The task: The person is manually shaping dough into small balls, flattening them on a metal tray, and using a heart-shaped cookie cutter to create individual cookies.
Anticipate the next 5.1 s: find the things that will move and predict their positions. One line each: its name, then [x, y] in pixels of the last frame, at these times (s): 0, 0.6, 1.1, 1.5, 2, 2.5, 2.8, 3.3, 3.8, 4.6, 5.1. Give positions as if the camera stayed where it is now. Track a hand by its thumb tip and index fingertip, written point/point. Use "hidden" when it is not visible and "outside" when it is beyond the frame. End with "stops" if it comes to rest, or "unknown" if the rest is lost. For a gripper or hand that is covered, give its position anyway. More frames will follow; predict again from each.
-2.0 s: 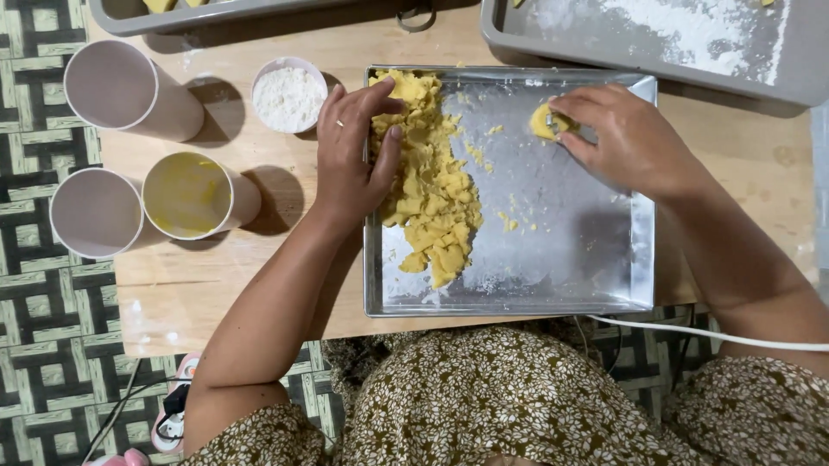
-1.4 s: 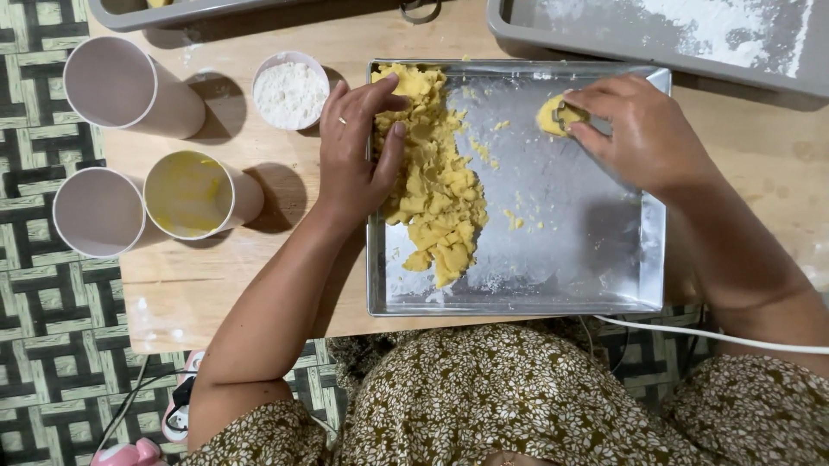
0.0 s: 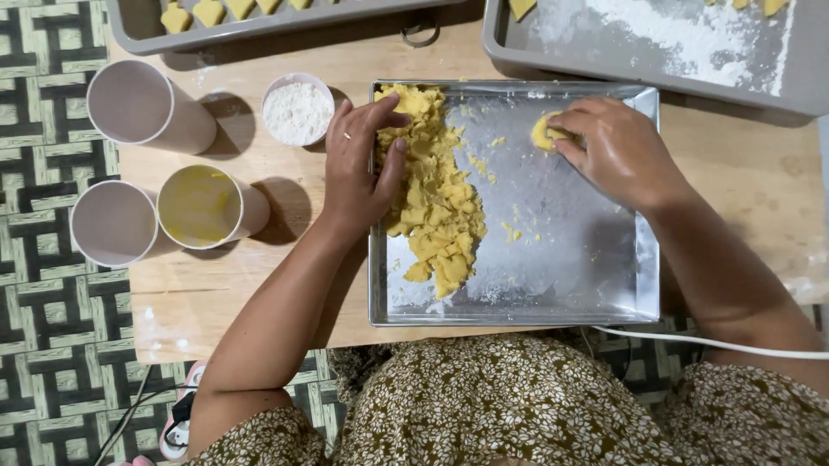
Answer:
yellow dough trimming strip: hidden hidden hidden hidden [574, 113] [549, 113] [536, 122] [524, 146] [549, 178] [527, 176] [506, 175]
left hand: [398, 138]/[396, 100] [406, 142]/[403, 104] [407, 144]/[406, 107] [408, 144]/[408, 107] [410, 145]/[410, 109] [410, 146]/[411, 109] [412, 145]/[412, 108] [413, 146]/[413, 109] [412, 146]/[411, 108] [407, 142]/[405, 105] [393, 137]/[385, 97]
right hand: [555, 144]/[550, 124] [565, 165]/[571, 95] [569, 151]/[565, 95] [583, 147]/[580, 104] [586, 115]/[577, 100] [592, 122]/[556, 98] [578, 132]/[535, 104] [560, 139]/[528, 87] [604, 145]/[567, 103] [552, 180]/[527, 160] [513, 185]/[495, 165]

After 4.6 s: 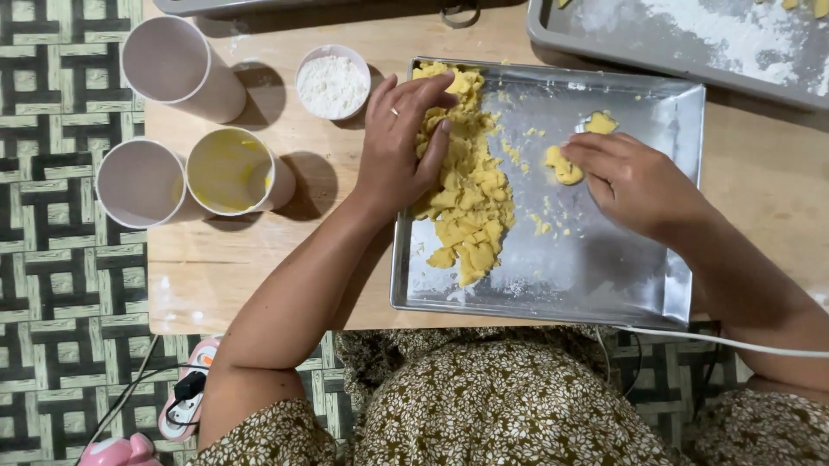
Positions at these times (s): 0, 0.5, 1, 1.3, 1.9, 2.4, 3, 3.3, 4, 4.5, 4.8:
metal heart-shaped cookie cutter: [600, 126] [600, 126] [600, 126] [600, 126] [600, 126] [594, 132] [597, 136] [602, 146] [607, 169] [573, 161] [554, 162]
flat yellow dough piece (cookie): [601, 124] [601, 124] [601, 124] [601, 124] [596, 128] [593, 130] [596, 135] [599, 144] [599, 170] [566, 161] [566, 164]
yellow dough trimming strip: [563, 166] [543, 163] [483, 159] hidden hidden hidden hidden hidden hidden hidden hidden
left hand: [446, 120]/[450, 79] [431, 114]/[431, 68] [411, 115]/[418, 69] [414, 120]/[427, 68] [417, 121]/[427, 74] [416, 124]/[429, 79] [400, 145]/[424, 57] [396, 154]/[416, 51] [439, 124]/[428, 51] [573, 178]/[583, 129] [564, 168]/[565, 132]
right hand: [588, 172]/[562, 150] [548, 173]/[530, 153] [508, 191]/[478, 163] [487, 182]/[469, 177] [588, 130]/[567, 117] [591, 143]/[581, 115] [595, 147]/[588, 121] [599, 156]/[590, 131] [619, 190]/[596, 162] [586, 154]/[567, 120] [553, 174]/[551, 127]

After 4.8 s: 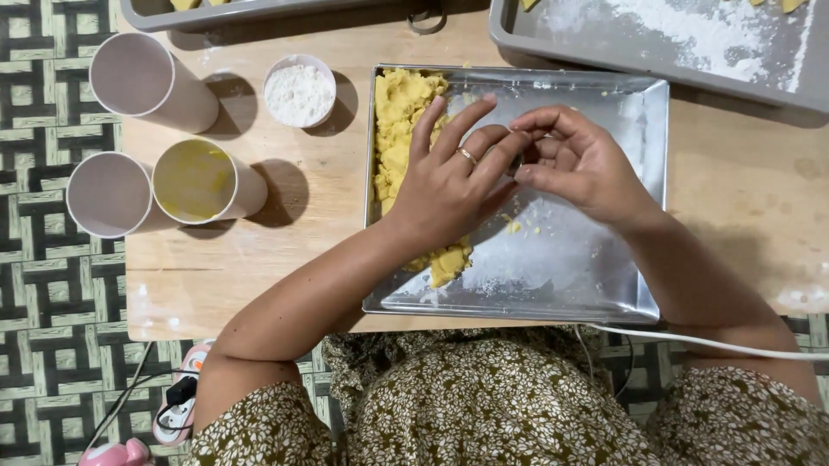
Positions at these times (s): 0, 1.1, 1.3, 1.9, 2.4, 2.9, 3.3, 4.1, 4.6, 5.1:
metal heart-shaped cookie cutter: [517, 164] [527, 177] [527, 180] hidden hidden hidden hidden [533, 185] [531, 194] [529, 193]
flat yellow dough piece (cookie): [527, 167] [525, 180] [525, 182] hidden hidden hidden hidden [518, 154] [549, 119] outside
left hand: [526, 170]/[523, 135] [518, 178]/[535, 145] [515, 180]/[537, 147] [527, 190]/[547, 151] [529, 194]/[548, 154] [529, 189]/[540, 148] [516, 182]/[539, 147] [527, 193]/[546, 166] [517, 212]/[526, 169] [518, 210]/[529, 168]
right hand: [517, 176]/[514, 130] [533, 161]/[524, 130] [532, 161]/[523, 131] [536, 165]/[519, 138] [533, 166]/[517, 140] [526, 178]/[513, 133] [533, 171]/[519, 130] [556, 152]/[517, 127] [560, 111]/[546, 92] outside

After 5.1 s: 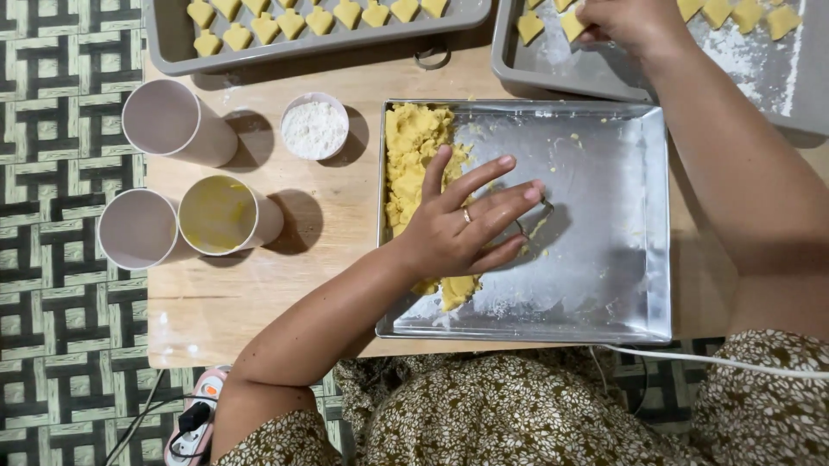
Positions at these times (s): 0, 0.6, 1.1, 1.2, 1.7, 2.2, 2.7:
metal heart-shaped cookie cutter: [535, 219] [537, 216] [537, 217] [538, 217] [538, 216] [524, 195] [517, 266]
flat yellow dough piece (cookie): [573, 25] [558, 31] [563, 27] [565, 27] [560, 24] [558, 44] hidden
left hand: [525, 236]/[535, 197] [526, 237]/[536, 197] [526, 237]/[536, 197] [526, 237]/[537, 197] [526, 235]/[536, 195] [528, 214]/[524, 171] [416, 134]/[391, 83]
right hand: [585, 17]/[589, 7] [564, 25]/[569, 27] [575, 31]/[588, 26] [569, 42]/[589, 30] [564, 38]/[580, 29] [549, 214]/[546, 132] [528, 251]/[511, 184]

